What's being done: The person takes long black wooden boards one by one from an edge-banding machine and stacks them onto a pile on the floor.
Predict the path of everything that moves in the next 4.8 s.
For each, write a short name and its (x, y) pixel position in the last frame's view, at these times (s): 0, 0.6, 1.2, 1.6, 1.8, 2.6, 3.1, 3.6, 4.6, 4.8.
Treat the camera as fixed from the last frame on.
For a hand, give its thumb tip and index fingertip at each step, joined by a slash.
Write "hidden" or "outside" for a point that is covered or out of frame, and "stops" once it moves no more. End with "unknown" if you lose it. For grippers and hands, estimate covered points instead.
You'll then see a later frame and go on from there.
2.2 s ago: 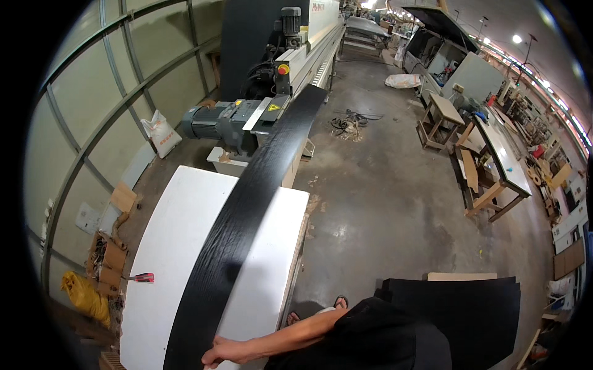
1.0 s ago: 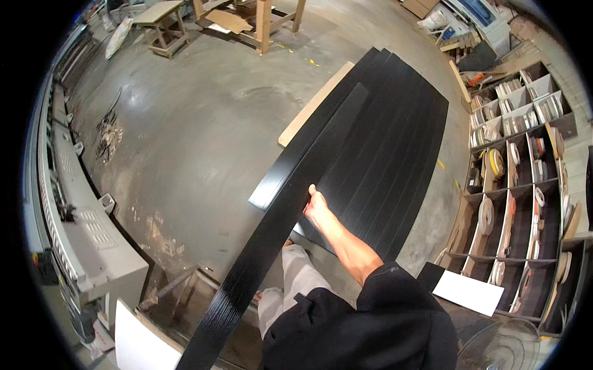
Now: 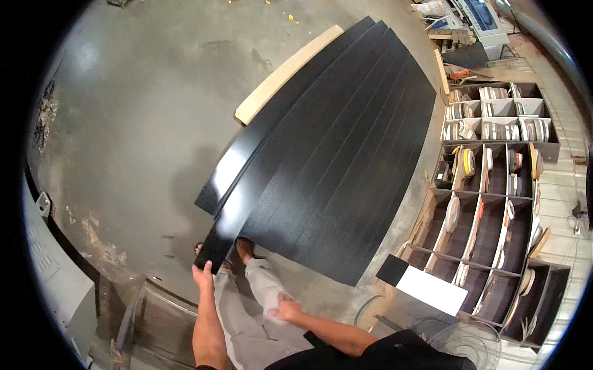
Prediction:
long black wooden board: (281, 143) (279, 137) (293, 134) (292, 133) (301, 124) stops
left hand: (210, 264)/(201, 260) (224, 227)/(217, 231) (235, 221)/(226, 223) (219, 224)/(224, 223) (197, 215)/(211, 215) (219, 206)/(227, 205) (191, 216)/(205, 220) (206, 255)/(204, 257) (203, 285)/(196, 280) (225, 288)/(213, 278)
right hand: (271, 312)/(281, 294) (272, 317)/(284, 295) (289, 306)/(291, 279) (288, 301)/(288, 272) (288, 302)/(285, 271) (291, 304)/(291, 272) (289, 306)/(289, 277) (285, 296)/(282, 283) outside outside

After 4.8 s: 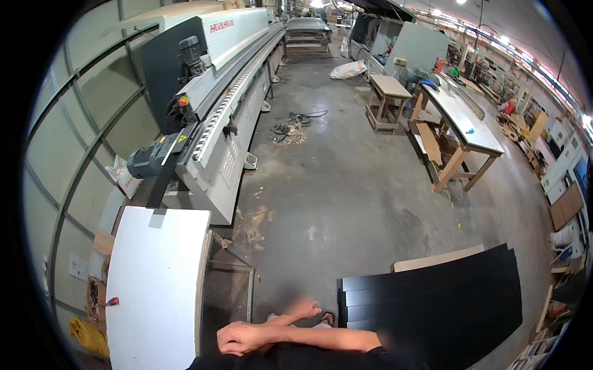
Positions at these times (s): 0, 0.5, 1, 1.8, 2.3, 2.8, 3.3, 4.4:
long black wooden board: (163, 182) (163, 182) (163, 182) (163, 182) (156, 241) (150, 257) (148, 266) (155, 272)
left hand: (319, 312)/(316, 305) (296, 310)/(298, 305) (265, 296)/(265, 291) (243, 266)/(243, 254) (163, 255)/(146, 237) (155, 293)/(138, 271) (155, 327)/(135, 305) outside
right hand: (225, 353)/(232, 351) (184, 346)/(188, 345) (168, 351)/(168, 347) (164, 333)/(160, 328) (206, 312)/(211, 307) (219, 309)/(223, 305) (204, 300)/(207, 298) (157, 265)/(161, 266)

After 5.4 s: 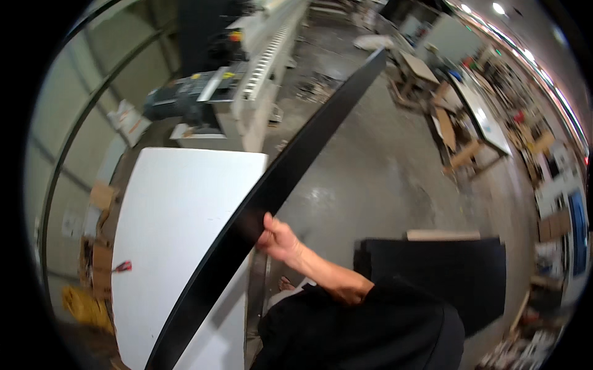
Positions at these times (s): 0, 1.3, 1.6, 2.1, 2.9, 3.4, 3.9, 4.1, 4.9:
long black wooden board: (246, 227) (411, 236) (407, 236) (414, 250) (417, 257) (421, 258) (443, 243) stops
left hand: outside (214, 197)/(197, 190) (257, 218)/(249, 214) (332, 251)/(326, 245) (359, 257)/(352, 255) (359, 258)/(354, 257) (385, 279)/(380, 278) (398, 266)/(396, 259) (387, 258)/(382, 257)
right hand: (269, 217)/(249, 215) (410, 249)/(405, 246) (396, 256)/(392, 258) (332, 299)/(345, 302) (340, 303)/(355, 304) (343, 305)/(358, 304) (354, 280)/(354, 284) (373, 242)/(368, 246) (365, 218)/(358, 221)

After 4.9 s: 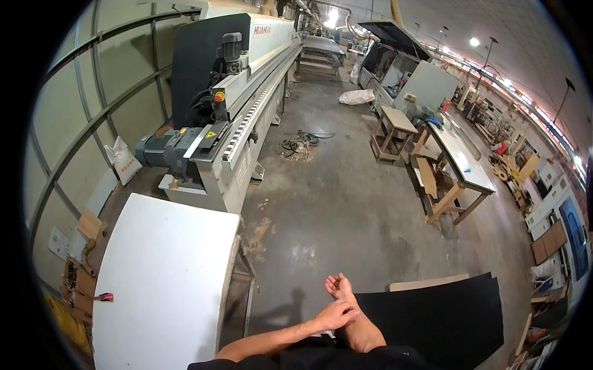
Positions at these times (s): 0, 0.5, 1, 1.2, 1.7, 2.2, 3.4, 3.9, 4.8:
left hand: (356, 312)/(353, 311) (336, 301)/(331, 292) (341, 302)/(332, 289) (348, 306)/(340, 292) (341, 295)/(342, 285) (324, 286)/(327, 273) (330, 289)/(330, 281) (332, 290)/(330, 275) (339, 308)/(340, 295)
right hand: (340, 274)/(334, 278) (311, 253)/(305, 256) (307, 248)/(302, 252) (313, 247)/(307, 250) (315, 228)/(309, 230) (307, 214)/(298, 214) (302, 210)/(293, 210) (307, 208)/(298, 207) (306, 213)/(299, 212)

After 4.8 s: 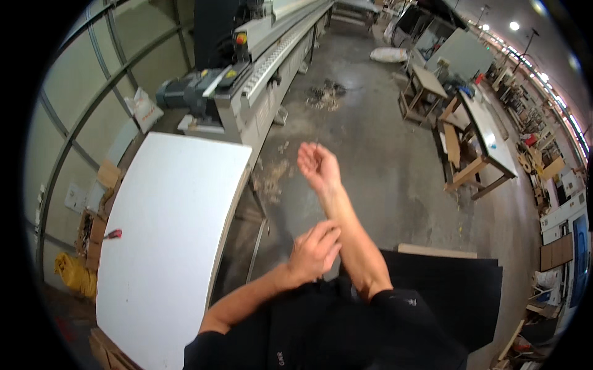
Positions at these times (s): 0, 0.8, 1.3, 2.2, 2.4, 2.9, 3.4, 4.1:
long black wooden board: hidden hidden (204, 107) (204, 107) (184, 143) (179, 157) (174, 170) (166, 181)
left hand: (338, 247)/(340, 231) (333, 251)/(332, 234) (325, 253)/(323, 236) (205, 202)/(194, 191) (183, 191)/(166, 181) (190, 185)/(169, 171) (195, 176)/(174, 160) (184, 194)/(163, 176)
right hand: (319, 146)/(312, 145) (309, 157)/(302, 155) (302, 162)/(297, 161) (306, 208)/(302, 209) (319, 224)/(314, 226) (326, 260)/(324, 262) (315, 243)/(314, 246) (315, 248)/(314, 251)

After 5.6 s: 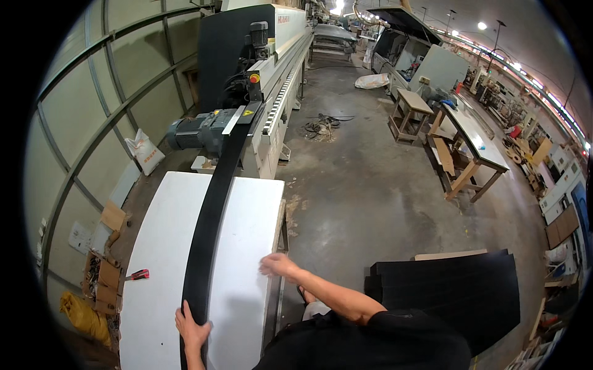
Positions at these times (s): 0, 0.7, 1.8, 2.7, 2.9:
long black wooden board: (201, 254) (231, 278) (368, 275) (403, 261) (419, 264)
left hand: (208, 327)/(182, 303) outside (136, 273)/(109, 269) (290, 247)/(283, 244) (319, 264)/(315, 260)
right hand: (263, 261)/(262, 265) (221, 316)/(217, 322) (390, 273)/(381, 271) (391, 283)/(386, 288) (362, 313)/(363, 320)

